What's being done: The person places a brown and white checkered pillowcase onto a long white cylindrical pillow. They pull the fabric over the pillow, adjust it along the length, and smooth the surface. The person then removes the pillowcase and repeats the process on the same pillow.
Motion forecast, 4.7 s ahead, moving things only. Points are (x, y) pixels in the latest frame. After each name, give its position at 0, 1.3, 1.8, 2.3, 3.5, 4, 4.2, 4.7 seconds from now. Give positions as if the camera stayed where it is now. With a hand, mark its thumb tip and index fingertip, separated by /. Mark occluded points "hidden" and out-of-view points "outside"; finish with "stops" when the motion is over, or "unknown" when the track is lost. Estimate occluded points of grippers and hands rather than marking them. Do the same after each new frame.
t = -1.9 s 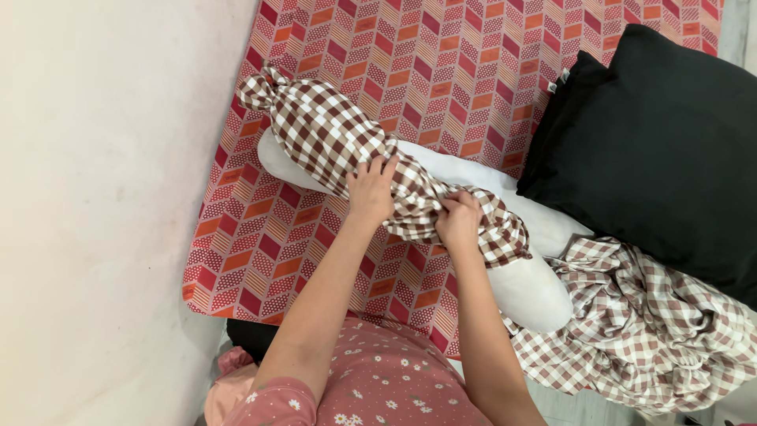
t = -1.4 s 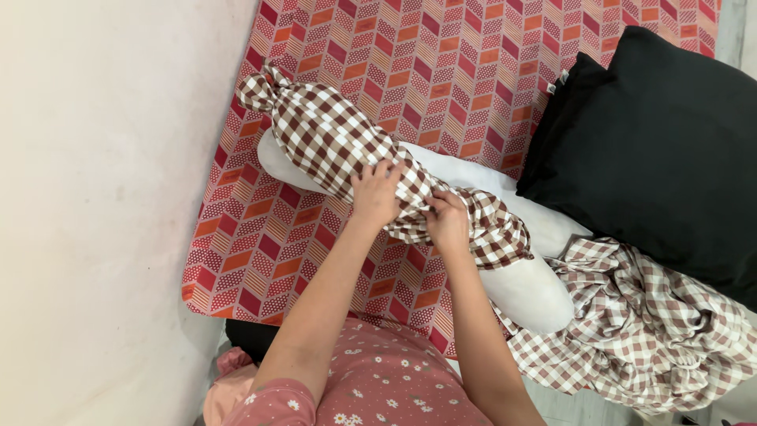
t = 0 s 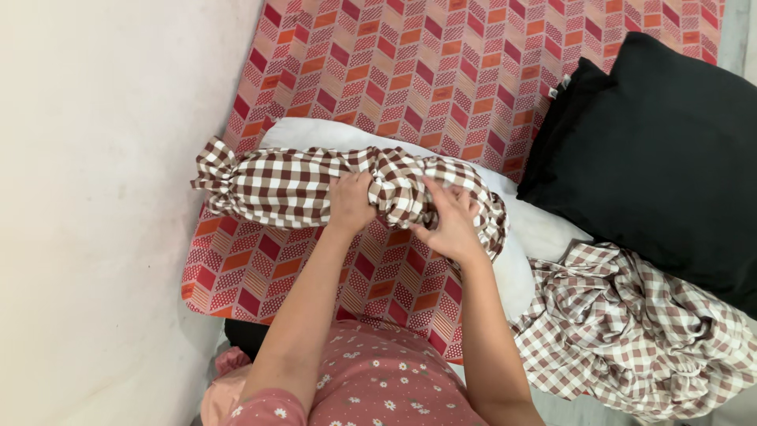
brown and white checkered pillowcase: (355, 172) (353, 183) (344, 203) (355, 228) (339, 233) (335, 222) (332, 212) (337, 216)
long white cylindrical pillow: (509, 272) (517, 279) (516, 283) (516, 290) (496, 247) (519, 230) (519, 207) (517, 208)
left hand: (366, 202)/(368, 186) (374, 223)/(383, 193) (385, 233)/(382, 200) (410, 199)/(410, 200) (399, 254)/(396, 234) (380, 239)/(392, 220) (395, 275)/(386, 224) (418, 241)/(400, 207)
right hand: (412, 233)/(424, 175) (417, 229)/(431, 192) (414, 209)/(415, 192) (410, 237)/(422, 211) (457, 258)/(449, 216) (457, 242)/(460, 235) stops

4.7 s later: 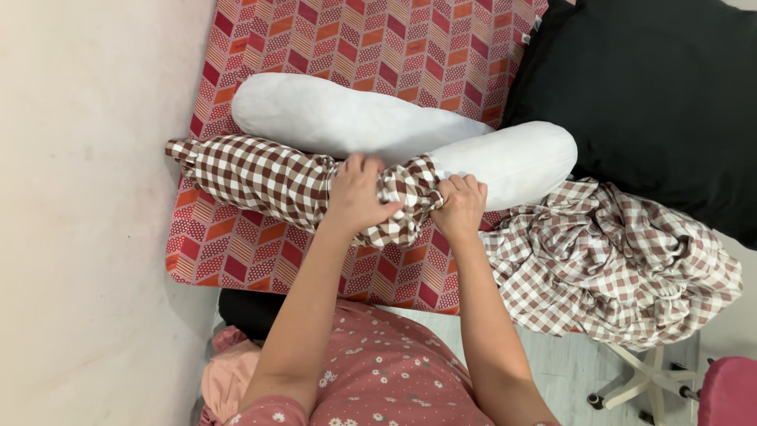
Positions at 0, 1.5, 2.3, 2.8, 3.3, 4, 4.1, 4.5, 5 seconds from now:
brown and white checkered pillowcase: (310, 187) (312, 194) (309, 193) (306, 190) (310, 200) (313, 201) (312, 202) (309, 207) (303, 201)
long white cylindrical pillow: (497, 163) (486, 158) (456, 120) (450, 119) (450, 119) (477, 136) (477, 136) (488, 116) (480, 116)
left hand: (396, 206)/(375, 173) (368, 206)/(378, 200) (376, 195)/(373, 169) (385, 205)/(373, 175) (383, 212)/(392, 208) (417, 219)/(415, 210) (405, 189)/(392, 162) (417, 209)/(409, 166) (386, 190)/(390, 166)
right hand: (442, 203)/(441, 197) (453, 195)/(454, 187) (427, 192)/(443, 188) (442, 168)/(448, 170) (417, 160)/(450, 136) (451, 178)/(455, 167) (453, 185)/(457, 174) (458, 197)/(460, 186) (418, 196)/(457, 173)

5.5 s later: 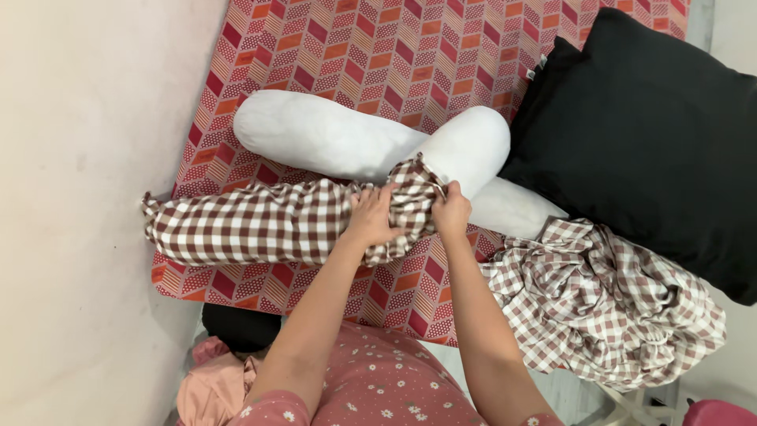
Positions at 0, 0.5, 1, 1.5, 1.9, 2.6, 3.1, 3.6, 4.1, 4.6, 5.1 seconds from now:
brown and white checkered pillowcase: (302, 222) (280, 231) (289, 233) (292, 240) (307, 239) (333, 244) (337, 236) (322, 218) (317, 203) (315, 212) (311, 224)
long white cylindrical pillow: (461, 154) (451, 157) (467, 162) (479, 138) (513, 149) (531, 132) (544, 136) (542, 167) (522, 141) (518, 167) (516, 174)
left hand: (402, 232)/(393, 182) (389, 192)/(389, 189) (387, 182)/(389, 178) (401, 176)/(400, 168) (437, 145)/(442, 137) (432, 170)/(422, 168) (446, 152)/(440, 127) (412, 209)/(418, 156) (391, 171)/(395, 149) (406, 169)/(402, 137) (460, 183)/(457, 179)
right hand: (437, 190)/(445, 193) (398, 216)/(421, 187) (442, 198)/(440, 186) (452, 203)/(455, 194) (459, 206)/(455, 200) (519, 206)/(513, 187) (506, 190)/(496, 188) (482, 163)/(472, 156) (464, 206)/(483, 176) (471, 193)/(467, 176) (450, 180)/(455, 186)

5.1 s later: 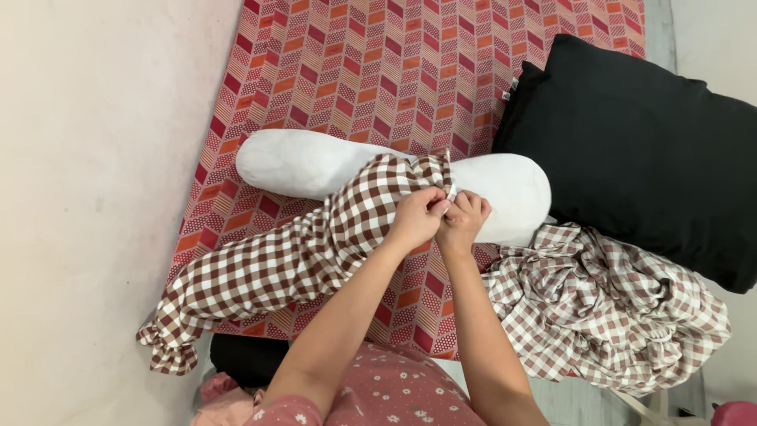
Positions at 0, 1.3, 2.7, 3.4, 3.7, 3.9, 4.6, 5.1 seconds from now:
brown and white checkered pillowcase: (310, 251) (287, 251) (296, 252) (298, 249) (308, 247) (303, 249) (301, 250) (312, 240)
long white cylindrical pillow: (497, 192) (461, 154) (480, 161) (490, 155) (502, 159) (498, 169) (497, 160) (524, 151)
left hand: (446, 203)/(444, 200) (375, 191)/(372, 184) (402, 173)/(391, 187) (418, 162)/(413, 171) (424, 199)/(408, 215) (430, 181)/(425, 191) (414, 171)/(414, 182) (380, 169)/(373, 171)
right hand: (438, 202)/(442, 207) (446, 181)/(471, 170) (460, 189)/(472, 177) (459, 181)/(469, 169) (475, 177)/(481, 169) (458, 186)/(470, 178) (455, 188)/(468, 179) (499, 168)/(496, 162)

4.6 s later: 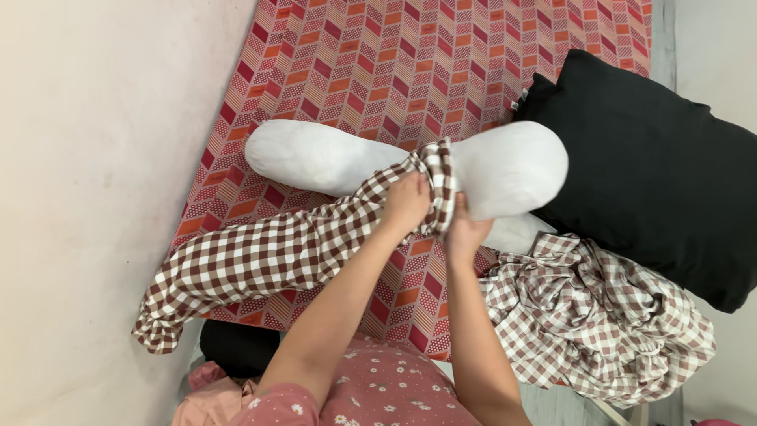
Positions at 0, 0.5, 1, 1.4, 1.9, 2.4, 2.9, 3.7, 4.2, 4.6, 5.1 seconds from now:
brown and white checkered pillowcase: (305, 248) (316, 238) (316, 236) (325, 240) (314, 247) (305, 251) (302, 257) (302, 265) (300, 254) (302, 250) (303, 247)
long white cylindrical pillow: (503, 170) (530, 163) (519, 153) (540, 163) (520, 154) (495, 146) (498, 164) (481, 145) (496, 149) (494, 147) (512, 138)
left hand: (421, 177)/(420, 187) (388, 172)/(380, 175) (408, 182)/(410, 183) (387, 172)/(389, 166) (425, 200)/(410, 178) (416, 200)/(402, 161) (415, 193)/(396, 153) (427, 149)/(425, 166) (434, 179)/(427, 190) (445, 173)/(441, 184) (405, 205)/(388, 169)
right hand: (460, 195)/(473, 187) (505, 178)/(501, 173) (487, 187)/(503, 173) (508, 212)/(513, 188) (493, 173)/(505, 163) (483, 183)/(498, 182) (475, 186)/(521, 186) (452, 177)/(500, 172) (459, 178)/(506, 178) (471, 173)/(504, 178) (504, 176)/(516, 161)

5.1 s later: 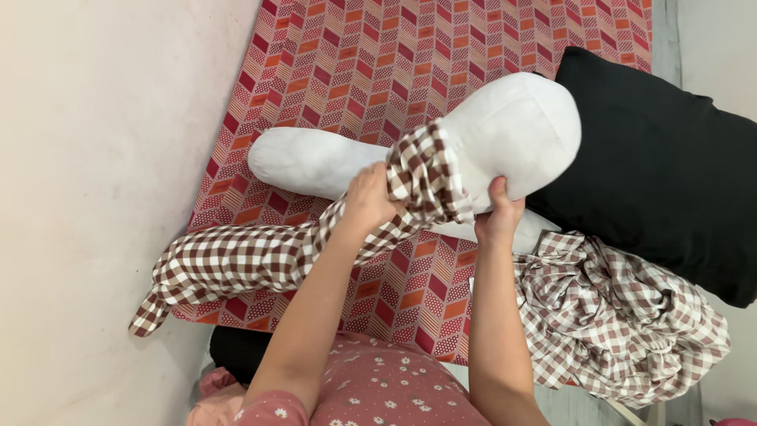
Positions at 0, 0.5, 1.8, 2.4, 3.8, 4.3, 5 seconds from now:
brown and white checkered pillowcase: (302, 254) (312, 251) (330, 232) (331, 240) (331, 237) (337, 234) (380, 256)
long white cylindrical pillow: (506, 140) (498, 141) (520, 139) (480, 127) (484, 106) (531, 124) (488, 103)
left hand: (402, 209)/(384, 174) (392, 215)/(393, 203) (412, 199)/(385, 150) (418, 226)/(402, 198) (412, 212)/(414, 201) (421, 186)/(409, 169) (407, 213)/(398, 185)
right hand: (500, 178)/(512, 162) (468, 187)/(474, 186) (501, 205)/(485, 182) (509, 200)/(520, 190) (435, 185)/(483, 184) (482, 199)/(484, 184) (486, 193)/(535, 169)

